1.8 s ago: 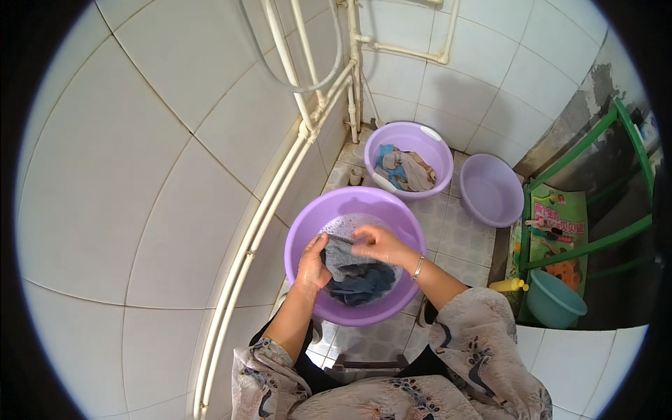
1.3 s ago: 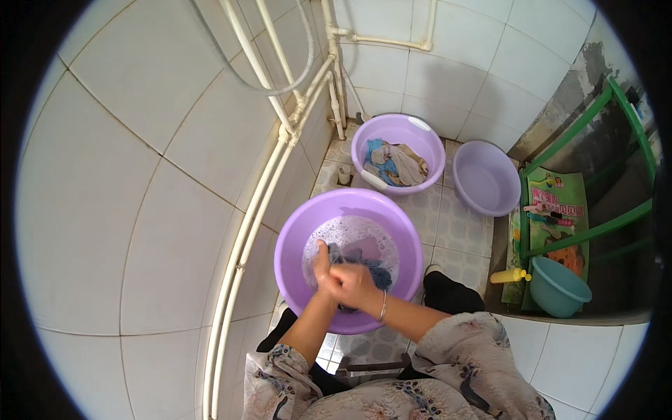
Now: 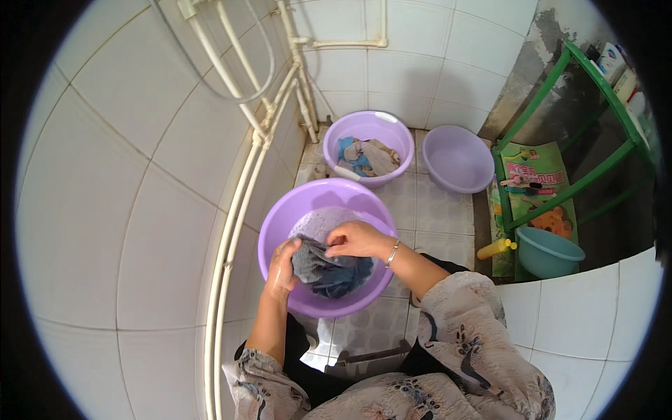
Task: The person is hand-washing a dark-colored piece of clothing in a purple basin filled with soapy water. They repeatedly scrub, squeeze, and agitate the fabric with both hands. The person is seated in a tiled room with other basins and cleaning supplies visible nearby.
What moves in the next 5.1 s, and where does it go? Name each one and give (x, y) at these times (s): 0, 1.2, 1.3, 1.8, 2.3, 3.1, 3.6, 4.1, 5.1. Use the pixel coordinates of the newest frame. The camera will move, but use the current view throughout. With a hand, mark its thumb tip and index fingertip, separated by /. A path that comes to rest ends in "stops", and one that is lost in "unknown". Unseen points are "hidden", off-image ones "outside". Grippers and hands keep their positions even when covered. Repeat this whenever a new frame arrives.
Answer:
dark gray garment: (318, 264) (343, 266) (335, 275) (312, 261) (338, 264) (328, 256) (334, 269) (333, 257) (335, 265)
left hand: (298, 241)/(308, 240) (324, 232)/(333, 240) (308, 234)/(322, 237) (286, 231)/(296, 228) (314, 231)/(327, 234) (309, 232)/(319, 228) (313, 233)/(323, 237) (323, 262)/(322, 258) (312, 242)/(325, 239)
right hand: (330, 257)/(332, 244) (324, 227)/(333, 233) (313, 233)/(321, 239) (320, 258)/(315, 243) (321, 227)/(328, 230) (324, 218)/(328, 223) (317, 235)/(326, 240) (330, 212)/(340, 220) (320, 234)/(327, 241)

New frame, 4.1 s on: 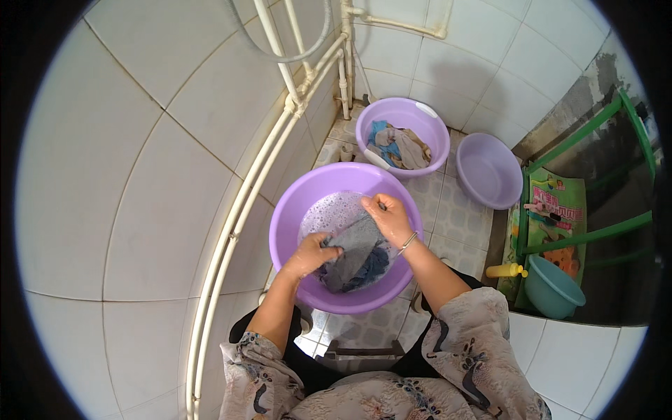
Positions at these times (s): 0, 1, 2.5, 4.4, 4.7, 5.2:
dark gray garment: (353, 250) (352, 259) (347, 275) (344, 246) (350, 252) (331, 236)
left hand: (341, 253)/(339, 247) (333, 228)/(346, 227) (325, 228)/(338, 225) (323, 223)/(335, 227) (341, 226)/(351, 232) (314, 212)/(327, 220)
right hand: (361, 202)/(369, 213) (344, 223)/(350, 231) (331, 237)/(341, 242) (325, 253)/(332, 255) (346, 222)/(352, 218) (322, 251)/(324, 245)

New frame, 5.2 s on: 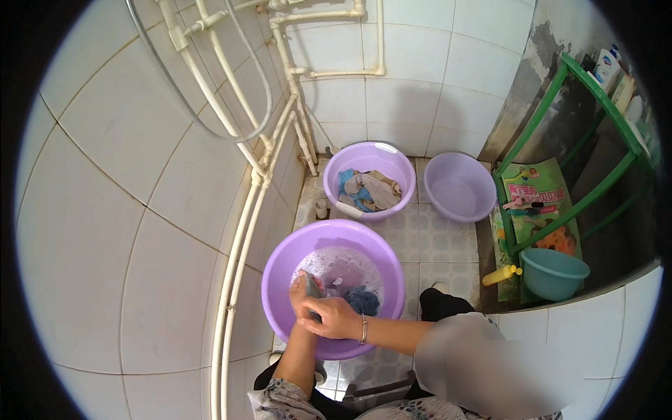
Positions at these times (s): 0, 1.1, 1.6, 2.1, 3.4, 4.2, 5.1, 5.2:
dark gray garment: (318, 291) (322, 288) (334, 292) (334, 290) (334, 291) (337, 289) (350, 323) (351, 315)
left hand: (299, 273)/(312, 277) (302, 279)/(309, 274) (299, 281)/(315, 290) (300, 282)/(305, 278) (294, 283)/(307, 280) (300, 283)/(318, 291) (319, 287)/(341, 287) (332, 287)/(348, 288)
right hand: (312, 306)/(313, 300) (319, 278)/(320, 268) (309, 312)/(323, 311) (311, 311)/(312, 300) (305, 309)/(313, 310) (309, 310)/(317, 308) (319, 296)/(325, 296) (321, 270)/(329, 274)

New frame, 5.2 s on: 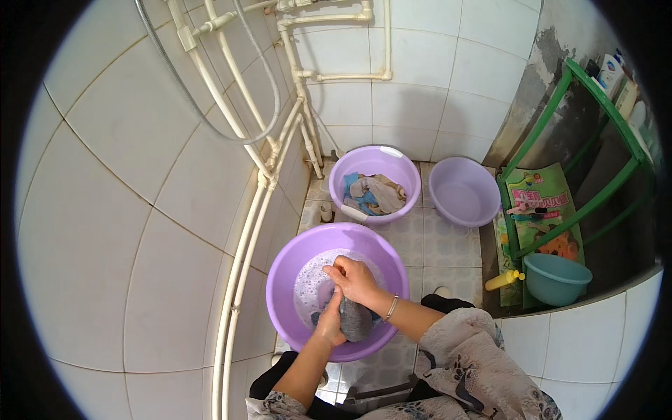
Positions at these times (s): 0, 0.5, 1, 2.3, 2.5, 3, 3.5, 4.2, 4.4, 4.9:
dark gray garment: (355, 317) (325, 294) (330, 291) (335, 295) (351, 314) (348, 304) (352, 311) (317, 300) (339, 312) (326, 296)
left hand: (337, 289)/(352, 290) (297, 283)/(308, 279) (308, 280)/(322, 285) (308, 278)/(321, 281) (322, 282)/(336, 284) (317, 280)/(326, 283) (337, 286)/(344, 290) (299, 281)/(313, 279) (309, 280)/(322, 281) (300, 278)/(313, 272)
right hand: (326, 272)/(334, 276) (333, 282)/(326, 272) (317, 302)/(325, 304) (314, 304)/(325, 307) (327, 289)/(338, 293) (334, 267)/(345, 278) (330, 275)/(343, 279) (309, 304)/(316, 296) (318, 287)/(329, 286) (330, 266)/(330, 263)

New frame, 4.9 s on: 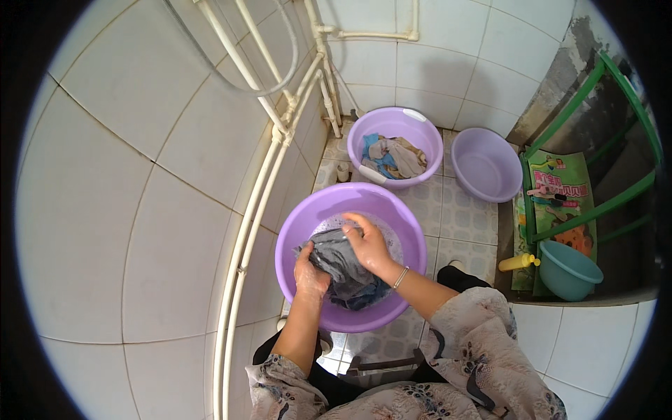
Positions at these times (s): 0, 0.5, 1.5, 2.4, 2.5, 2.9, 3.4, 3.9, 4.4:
dark gray garment: (338, 261) (332, 256) (338, 259) (325, 257) (327, 254) (352, 271) (357, 275) (334, 253) (345, 249)
left hand: (311, 241)/(326, 235) (311, 239)/(329, 250) (324, 251)/(338, 247) (296, 241)/(304, 236) (295, 239)/(305, 234) (326, 247)/(338, 245) (354, 267)/(354, 263) (304, 245)/(316, 240) (326, 236)/(338, 241)
right hand: (345, 230)/(344, 226) (325, 272)/(331, 270) (327, 271)/(337, 261) (351, 263)/(351, 248) (351, 255)/(347, 244) (333, 262)/(343, 254) (343, 231)/(353, 236) (345, 235)/(341, 229) (338, 258)/(351, 260)

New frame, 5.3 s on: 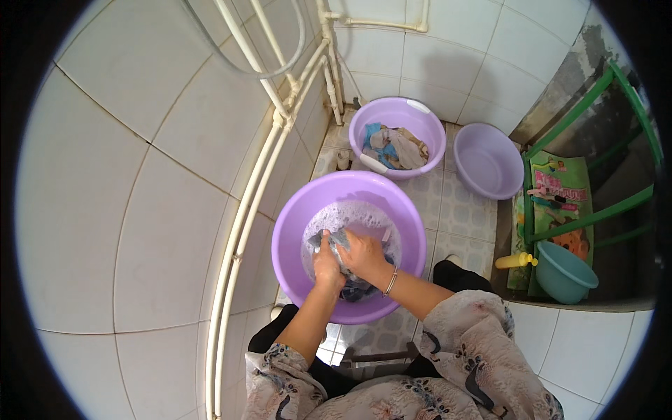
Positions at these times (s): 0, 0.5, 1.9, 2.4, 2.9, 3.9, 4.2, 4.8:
dark gray garment: (339, 250) (354, 244) (355, 262) (333, 253) (334, 250) (349, 249) (356, 264) (349, 252)
left hand: (325, 232)/(332, 237) (329, 253)/(313, 228) (328, 231)/(343, 234) (311, 227)/(322, 229) (319, 227)/(339, 228) (340, 238)/(338, 237) (337, 230)/(351, 236) (318, 223)/(328, 224)
right hand: (338, 245)/(345, 237) (362, 204)/(345, 214) (337, 242)/(345, 246) (341, 236)/(343, 228) (321, 267)/(330, 266) (331, 262)/(346, 265) (338, 240)/(349, 245) (358, 237)/(357, 234)

